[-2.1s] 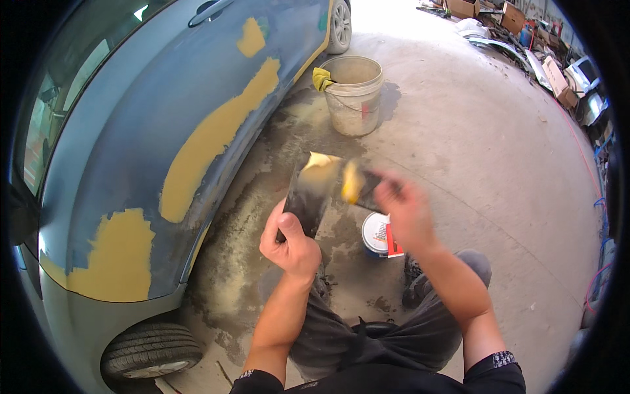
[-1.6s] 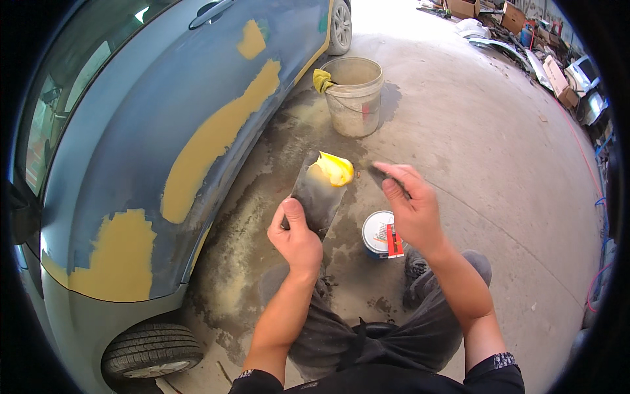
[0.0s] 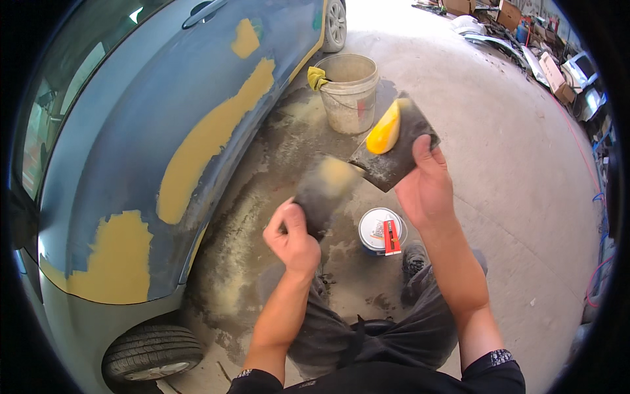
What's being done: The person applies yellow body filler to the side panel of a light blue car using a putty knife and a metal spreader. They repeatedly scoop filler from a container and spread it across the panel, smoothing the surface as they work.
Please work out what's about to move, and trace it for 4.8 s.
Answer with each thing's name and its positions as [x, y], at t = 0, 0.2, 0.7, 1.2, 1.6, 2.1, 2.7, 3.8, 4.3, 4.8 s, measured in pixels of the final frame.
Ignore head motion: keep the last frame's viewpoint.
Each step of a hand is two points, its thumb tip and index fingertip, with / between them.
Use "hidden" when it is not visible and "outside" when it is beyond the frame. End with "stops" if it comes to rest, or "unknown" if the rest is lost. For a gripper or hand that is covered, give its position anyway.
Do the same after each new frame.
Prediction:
narrow metal putty spreader: [324, 192] [316, 192] [310, 185] [315, 191] [319, 186] [317, 191] [304, 191] [320, 197] [323, 192] [306, 190]
wide dark metal putty spreader: [396, 144] [369, 185] [327, 216] [365, 184] [330, 209] [372, 189] [363, 182] [394, 157] [376, 176] [365, 180]
left hand: [296, 200]/[306, 195] [284, 196]/[304, 198] [287, 202]/[293, 188] [277, 194]/[301, 200] [296, 201]/[300, 189] [280, 198]/[302, 197] [278, 206]/[289, 192] [293, 208]/[304, 197] [301, 202]/[308, 193] [282, 208]/[291, 190]
right hand: [398, 149]/[377, 140] [366, 183]/[356, 169] [342, 219]/[329, 204] [370, 187]/[360, 172] [342, 225]/[331, 210] [368, 188]/[357, 173] [374, 177]/[361, 158] [401, 154]/[388, 140] [376, 180]/[369, 165] [373, 177]/[360, 160]

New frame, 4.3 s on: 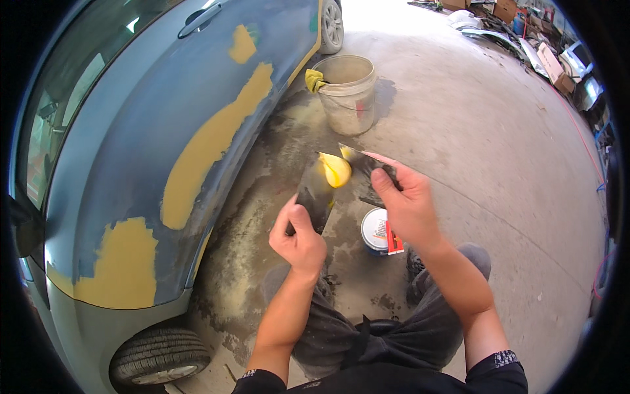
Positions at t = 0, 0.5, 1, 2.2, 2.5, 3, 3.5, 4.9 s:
narrow metal putty spreader: [319, 193] [301, 193] [309, 190] [313, 192] [321, 196] stops
wide dark metal putty spreader: [371, 175] [359, 180] [365, 168] [363, 182] [334, 192] [329, 195] [371, 178] [332, 195]
left hand: [297, 204]/[304, 196] [278, 211]/[287, 193] [282, 199]/[298, 194] [274, 196]/[299, 200] [300, 204]/[304, 192] [304, 207]/[307, 194] [281, 198]/[303, 214] [304, 204]/[307, 192]
right hand: [371, 180]/[363, 165] [366, 176]/[353, 160] [368, 180]/[360, 161] [366, 181]/[355, 169] [349, 204]/[337, 187] [342, 212]/[332, 192] [376, 167]/[361, 151] [347, 209]/[336, 192]

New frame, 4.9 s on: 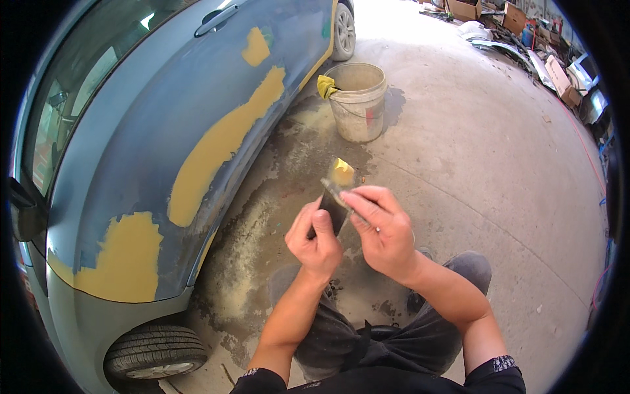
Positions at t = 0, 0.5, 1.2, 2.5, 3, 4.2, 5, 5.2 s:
narrow metal putty spreader: [333, 199] [340, 197] [311, 198] [338, 200] [326, 199] [322, 197] [333, 198] [320, 194]
wide dark metal putty spreader: [344, 199] [385, 177] [368, 188] [384, 177] [349, 202] [383, 178] [378, 191] [379, 173]
left hand: [316, 207]/[319, 196] [301, 199]/[317, 216] [287, 213]/[298, 198] [298, 201]/[318, 208] [305, 208]/[314, 194] [292, 202]/[311, 199] [293, 200]/[314, 212] [293, 203]/[310, 201]
right hand: [357, 214]/[348, 196] [392, 173]/[377, 160] [377, 188]/[364, 172] [389, 173]/[377, 155] [356, 216]/[343, 197] [386, 187]/[377, 171] [382, 180]/[370, 165] [383, 184]/[376, 164]

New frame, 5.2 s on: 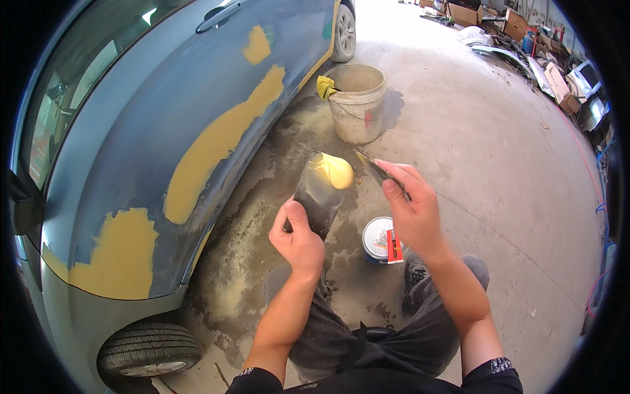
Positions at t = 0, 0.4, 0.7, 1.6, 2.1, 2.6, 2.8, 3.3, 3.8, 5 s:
narrow metal putty spreader: [319, 194] [308, 195] [337, 202] [348, 203] [346, 203] [327, 202] [338, 201] [328, 197] [336, 201] [342, 196]
wide dark metal putty spreader: [379, 174] [353, 203] [384, 187] [407, 158] [379, 178] [406, 158] [384, 184] [348, 212] [378, 192] [406, 154]
left hand: [292, 202]/[309, 200] [286, 212]/[297, 196] [297, 200]/[317, 215] [304, 204]/[321, 214] [329, 212]/[330, 201] [296, 211]/[310, 197] [296, 201]/[318, 209] [306, 209]/[313, 195] [298, 199]/[316, 212] [312, 207]/[319, 203]
right hand: [383, 185]/[376, 165] [368, 198]/[357, 183] [390, 182]/[376, 167] [418, 158]/[404, 138] [379, 190]/[373, 171] [412, 163]/[403, 142] [391, 180]/[378, 166] [350, 229]/[339, 213] [381, 188]/[369, 173] [430, 156]/[407, 135]

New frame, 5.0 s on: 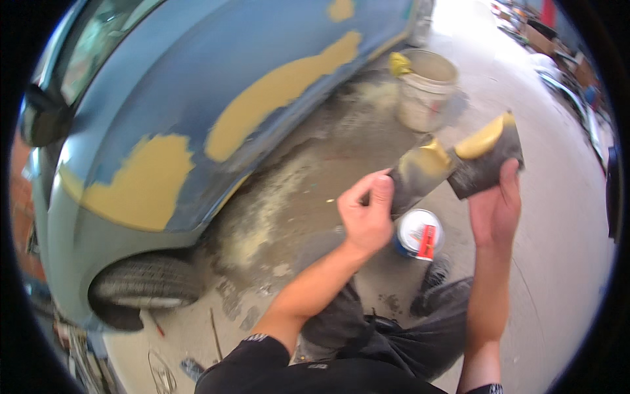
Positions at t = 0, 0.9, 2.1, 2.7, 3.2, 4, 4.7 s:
narrow metal putty spreader: [417, 175] [391, 172] [398, 175] [408, 174] [419, 185] [414, 242] [409, 175]
wide dark metal putty spreader: [485, 156] [469, 165] [454, 182] [426, 189] [463, 175] [474, 214] [458, 170]
left hand: [386, 177]/[390, 176] [356, 175]/[372, 165] [363, 167]/[383, 172] [391, 178]/[394, 167] [385, 169]/[395, 184] [411, 184]/[418, 215] [385, 172]/[391, 168]
right hand: [507, 166]/[490, 137] [474, 169]/[465, 146] [450, 181]/[442, 164] [427, 203]/[429, 181] [474, 170]/[463, 148] [487, 210]/[471, 202] [459, 191]/[461, 168]

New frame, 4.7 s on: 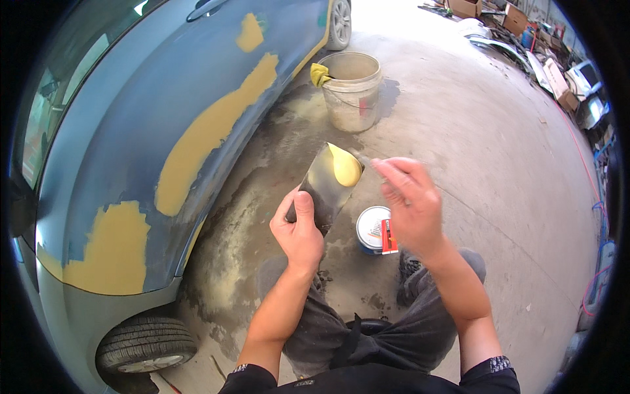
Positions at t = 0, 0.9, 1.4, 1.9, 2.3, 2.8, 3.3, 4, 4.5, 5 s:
narrow metal putty spreader: [328, 186] [332, 191] [335, 195] [341, 193] [351, 200] [377, 220] [364, 210] [355, 204] [316, 190] [309, 188]
wide dark metal putty spreader: [373, 166] [381, 177] [362, 182] [412, 142] [398, 182] [396, 188] [400, 207] [425, 153] [382, 169] [331, 212]
left hand: [300, 192]/[311, 184] [295, 192]/[315, 190] [321, 204]/[323, 191] [299, 199]/[317, 194] [308, 192]/[337, 190] [337, 197]/[367, 200] [318, 197]/[351, 193] [317, 196]/[342, 199] [276, 197]/[302, 190] [272, 215]/[296, 190]
right hand: [383, 186]/[374, 164] [384, 175]/[371, 158] [365, 197]/[358, 175] [435, 144]/[417, 123] [403, 153]/[391, 155] [387, 172]/[374, 167] [381, 177]/[366, 186] [450, 144]/[440, 126] [388, 187]/[379, 168] [359, 218]/[340, 203]

